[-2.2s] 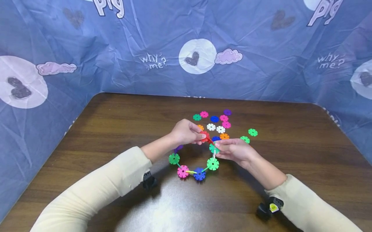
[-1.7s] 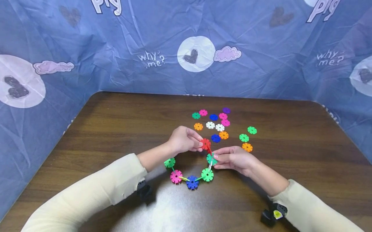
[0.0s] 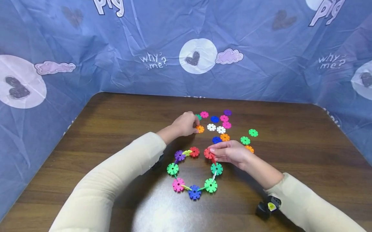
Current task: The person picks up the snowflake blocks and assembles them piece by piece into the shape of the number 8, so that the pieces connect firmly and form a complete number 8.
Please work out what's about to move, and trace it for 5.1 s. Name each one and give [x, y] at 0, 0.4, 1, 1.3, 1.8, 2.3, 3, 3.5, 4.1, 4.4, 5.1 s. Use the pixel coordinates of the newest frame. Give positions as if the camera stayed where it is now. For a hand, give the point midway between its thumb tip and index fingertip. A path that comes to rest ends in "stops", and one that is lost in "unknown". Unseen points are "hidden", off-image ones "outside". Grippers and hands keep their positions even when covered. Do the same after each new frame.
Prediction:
orange snowflake block: [200, 129] [202, 132] [201, 146] [202, 146] [204, 145] [207, 145] [204, 145] [204, 148] [203, 148] stops
left hand: [196, 128] [196, 131] [198, 144] [198, 144] [200, 144] [202, 142] [193, 145] stops
right hand: [207, 148] [207, 148] [207, 147] [207, 145] [208, 143] [207, 140] [207, 141] [206, 144] stops

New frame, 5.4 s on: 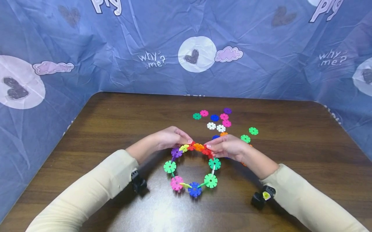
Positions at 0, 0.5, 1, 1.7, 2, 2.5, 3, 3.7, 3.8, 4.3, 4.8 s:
multicolored snowflake block ring: [193, 168] [189, 157] [183, 149] [181, 147] [178, 149] [172, 144] [171, 149] [167, 147] [167, 147] [168, 148] [169, 149]
orange snowflake block: [199, 147] [200, 140] [200, 134] [196, 134] [194, 137] [189, 136] [188, 139] [184, 136] [184, 137] [186, 138] [187, 139]
left hand: [190, 142] [186, 127] [191, 129] [195, 143] [193, 143] [188, 140] [186, 143] [182, 140] [183, 140] [184, 142] [186, 143]
right hand: [202, 145] [205, 141] [202, 137] [201, 137] [198, 141] [193, 141] [191, 142] [218, 139] [221, 144] [240, 159] [238, 159]

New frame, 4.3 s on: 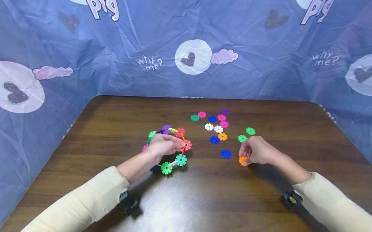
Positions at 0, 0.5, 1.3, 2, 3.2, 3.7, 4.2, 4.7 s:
orange snowflake block: [184, 139] [185, 140] [184, 141] [190, 144] [185, 137] [185, 139] [187, 141] [191, 142]
orange snowflake block: [244, 160] [243, 161] [197, 142] [195, 147] [191, 139] [192, 141] [193, 143] [197, 145]
blue snowflake block: [226, 154] [226, 154] [226, 154] [226, 154] [226, 153] [219, 147] [206, 137] [204, 140]
left hand: [182, 143] [184, 143] [184, 147] [187, 150] [182, 143] [182, 145] [184, 147] [187, 148]
right hand: [237, 159] [236, 158] [196, 139] [194, 144] [221, 152] [214, 143] [203, 133] [200, 136]

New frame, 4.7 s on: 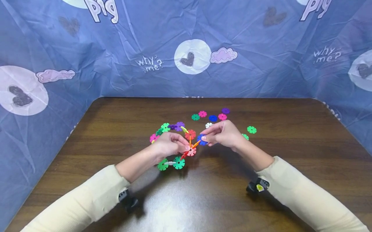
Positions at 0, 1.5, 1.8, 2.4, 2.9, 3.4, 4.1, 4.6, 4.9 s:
multicolored snowflake block ring: [171, 146] [172, 160] [170, 158] [170, 158] [168, 163] [169, 165] stops
orange snowflake block: [191, 142] [189, 150] [188, 149] [187, 149] [184, 152] stops
orange snowflake block: [196, 144] [195, 151] [194, 150] [193, 151] [190, 152] stops
blue snowflake block: [203, 139] [199, 145] [199, 145] [198, 144] [194, 145] stops
left hand: [187, 147] [187, 154] [182, 149] [193, 140] [188, 142] [188, 145] stops
right hand: [200, 136] [198, 142] [198, 141] [197, 139] [194, 141] stops

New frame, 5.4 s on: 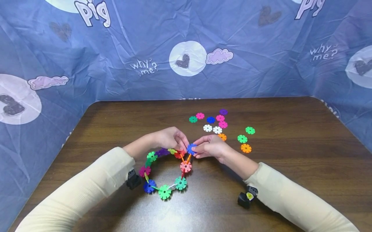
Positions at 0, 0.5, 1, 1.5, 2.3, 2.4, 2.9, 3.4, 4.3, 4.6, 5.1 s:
orange snowflake block: [183, 158] [181, 160] [181, 158] [181, 158] [181, 159] [181, 160] [176, 155] [176, 149] [178, 153] stops
orange snowflake block: [189, 158] [187, 160] [187, 159] [187, 159] [187, 160] [187, 160] [183, 155] [179, 145] [183, 149] stops
blue snowflake block: [192, 150] [191, 151] [190, 152] [191, 152] [190, 153] [190, 154] [185, 148] [177, 141] [181, 144] stops
blue snowflake block: hidden hidden hidden hidden hidden hidden hidden [214, 141] [198, 140] [192, 137] [188, 138]
left hand: [183, 148] [183, 150] [183, 148] [184, 147] [186, 148] [186, 149] [181, 145] [173, 139] [177, 141] stops
right hand: [190, 147] [190, 148] [190, 149] [190, 150] [189, 150] [188, 150] [194, 140] [208, 134] [196, 137] [190, 134] [188, 135]

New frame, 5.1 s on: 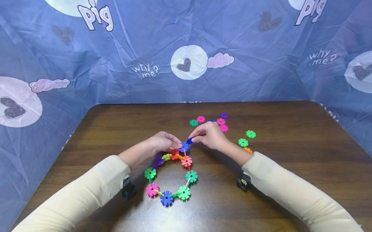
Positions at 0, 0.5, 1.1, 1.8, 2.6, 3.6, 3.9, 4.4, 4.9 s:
orange snowflake block: [248, 150] [248, 150] [248, 150] [248, 150] [248, 150] [239, 153] [222, 149] [198, 142] [197, 144]
right hand: [189, 138] [189, 138] [188, 140] [186, 142] [215, 135] [234, 150] [218, 145] [196, 138] [194, 139]

